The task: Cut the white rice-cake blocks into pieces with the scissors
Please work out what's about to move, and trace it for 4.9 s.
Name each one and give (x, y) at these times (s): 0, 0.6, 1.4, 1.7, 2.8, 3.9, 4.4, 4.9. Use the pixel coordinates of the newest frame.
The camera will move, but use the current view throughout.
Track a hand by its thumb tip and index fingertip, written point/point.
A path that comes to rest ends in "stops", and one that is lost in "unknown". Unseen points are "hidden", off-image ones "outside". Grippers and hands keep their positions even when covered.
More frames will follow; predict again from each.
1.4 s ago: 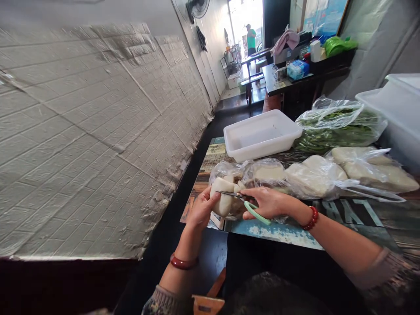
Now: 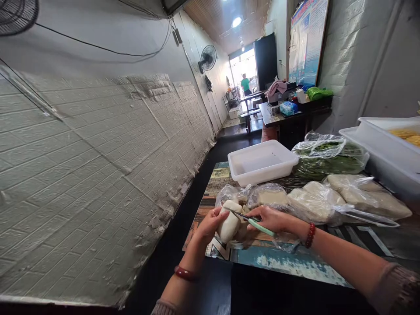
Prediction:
green-handled scissors: (250, 221) (247, 218) (255, 217) (265, 230) (262, 234) (269, 234) (262, 231) (264, 232)
white rice-cake block: (230, 222) (230, 221) (221, 223) (224, 221) (227, 220) (231, 224) stops
left hand: (229, 212)/(234, 213) (230, 213)/(233, 215) (214, 206)/(224, 210) (223, 222)/(225, 210) (229, 226)/(229, 209) (231, 226)/(235, 219) stops
right hand: (248, 229)/(251, 229) (245, 229)/(250, 227) (249, 227)/(253, 227) (263, 250)/(254, 223) (264, 257)/(253, 230) (266, 249)/(255, 231) (259, 244)/(252, 229) (260, 242)/(254, 234)

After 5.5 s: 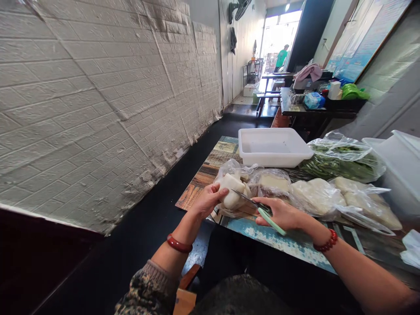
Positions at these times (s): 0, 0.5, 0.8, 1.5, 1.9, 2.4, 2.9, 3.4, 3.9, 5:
green-handled scissors: (260, 208) (256, 208) (257, 207) (258, 208) (255, 205) (252, 202) (251, 199) (252, 198) (247, 197) (269, 187)
white rice-cake block: (230, 192) (231, 194) (230, 194) (227, 189) (227, 189) (228, 194) (228, 192) (228, 193) (227, 194) (214, 196)
left hand: (229, 191)/(232, 190) (231, 193)/(235, 193) (231, 193)/(235, 194) (224, 185)/(228, 185) (223, 186)/(227, 183) (228, 189)/(234, 188) (229, 186)/(235, 186) (230, 188)/(234, 186) (231, 189)/(232, 187) (208, 187)/(211, 187)
right hand: (256, 222)/(250, 202) (251, 218)/(245, 203) (253, 215)/(245, 209) (254, 219)/(247, 207) (252, 218)/(246, 207) (246, 212)/(242, 204) (245, 207)/(245, 206) (246, 208)/(249, 210) (240, 208)/(248, 209) (258, 194)/(255, 188)

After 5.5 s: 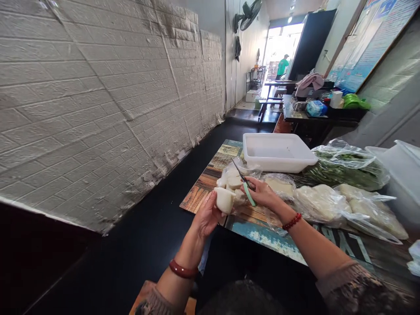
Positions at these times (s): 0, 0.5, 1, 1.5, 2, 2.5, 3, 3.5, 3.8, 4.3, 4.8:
green-handled scissors: (245, 184) (268, 208) (263, 208) (262, 210) (262, 209) (259, 209) (258, 209) (259, 209) (258, 209) (262, 211) (260, 211)
white rice-cake block: (224, 200) (225, 193) (227, 189) (229, 190) (228, 190) (227, 190) (228, 192) (228, 191) stops
left hand: (217, 191)/(223, 190) (225, 193)/(222, 184) (227, 190)/(224, 181) (231, 194)/(230, 187) (229, 195)/(230, 187) (228, 196)/(229, 188) (230, 197)/(232, 190) (231, 195)/(234, 188) (231, 194)/(234, 189) (232, 194)/(236, 189) (228, 190)/(230, 189)
right hand: (241, 189)/(239, 182) (263, 219)/(258, 198) (260, 225)/(254, 199) (258, 224)/(253, 203) (260, 227)/(253, 204) (256, 228)/(248, 205) (255, 224)/(247, 205) (257, 226)/(249, 203) (255, 224)/(247, 204) (256, 218)/(249, 210) (256, 223)/(250, 205)

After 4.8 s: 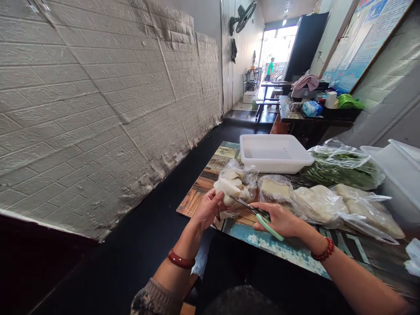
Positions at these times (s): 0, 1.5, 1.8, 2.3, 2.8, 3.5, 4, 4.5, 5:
green-handled scissors: (258, 214) (254, 209) (254, 209) (256, 209) (254, 212) (249, 207) (249, 201) (244, 206) (256, 209)
white rice-cake block: (226, 192) (232, 193) (232, 193) (234, 197) (233, 199) (231, 200) (226, 193) (221, 196) (228, 190)
left hand: (225, 194)/(227, 192) (231, 195)/(232, 192) (231, 195)/(232, 191) (234, 195)/(237, 195) (234, 193)/(235, 193) (238, 197)/(234, 195) (224, 189)/(225, 188) (219, 194)/(219, 191) (228, 193)/(221, 188)
right hand: (254, 226)/(248, 208) (251, 225)/(246, 203) (251, 224)/(243, 203) (253, 220)/(245, 208) (251, 220)/(246, 212) (246, 217)/(242, 207) (243, 207)/(253, 212) (238, 213)/(238, 214) (249, 219)/(247, 217)

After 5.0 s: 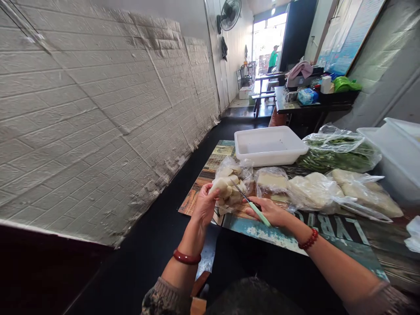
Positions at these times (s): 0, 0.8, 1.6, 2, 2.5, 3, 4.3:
green-handled scissors: (250, 202) (255, 200) (254, 199) (253, 200) (255, 201) (248, 200) (269, 177)
white rice-cake block: (221, 187) (231, 181) (233, 184) (233, 184) (232, 185) (231, 186) hidden
left hand: (221, 190)/(216, 186) (232, 184)/(229, 177) (234, 184)/(233, 178) (234, 183)/(233, 178) (232, 182)/(231, 178) (232, 183)/(231, 181) (243, 177)/(243, 169)
right hand: (244, 213)/(243, 211) (250, 213)/(248, 194) (250, 212)/(247, 199) (248, 207)/(249, 205) (251, 213)/(248, 199) (243, 204)/(249, 208) (263, 183)/(263, 174)

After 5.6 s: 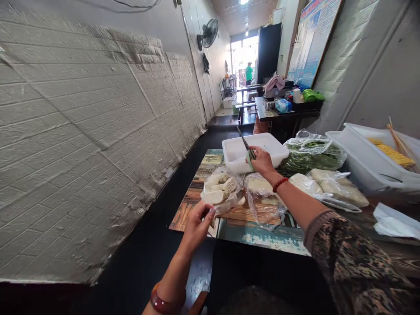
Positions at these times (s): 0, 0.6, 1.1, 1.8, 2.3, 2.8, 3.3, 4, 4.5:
green-handled scissors: (248, 149) (263, 159) (268, 163) (267, 169) (262, 173) (264, 171) (266, 174) (266, 152) (255, 151)
clear plastic bag of rice-cake slices: (221, 190) (223, 197) (226, 190) (226, 192) (224, 192) (230, 191) (228, 191) (226, 197) (223, 192)
left hand: (215, 209)/(215, 215) (252, 224)/(258, 222) (246, 207)/(252, 200) (248, 221)/(252, 224) unknown
right hand: (249, 157)/(248, 148) (259, 166)/(261, 156) (264, 173)/(267, 163) (262, 176)/(265, 166) (264, 178)/(262, 168) (266, 177)/(263, 165) (265, 181)/(264, 170) (256, 160)/(262, 149) (250, 162)/(254, 149)

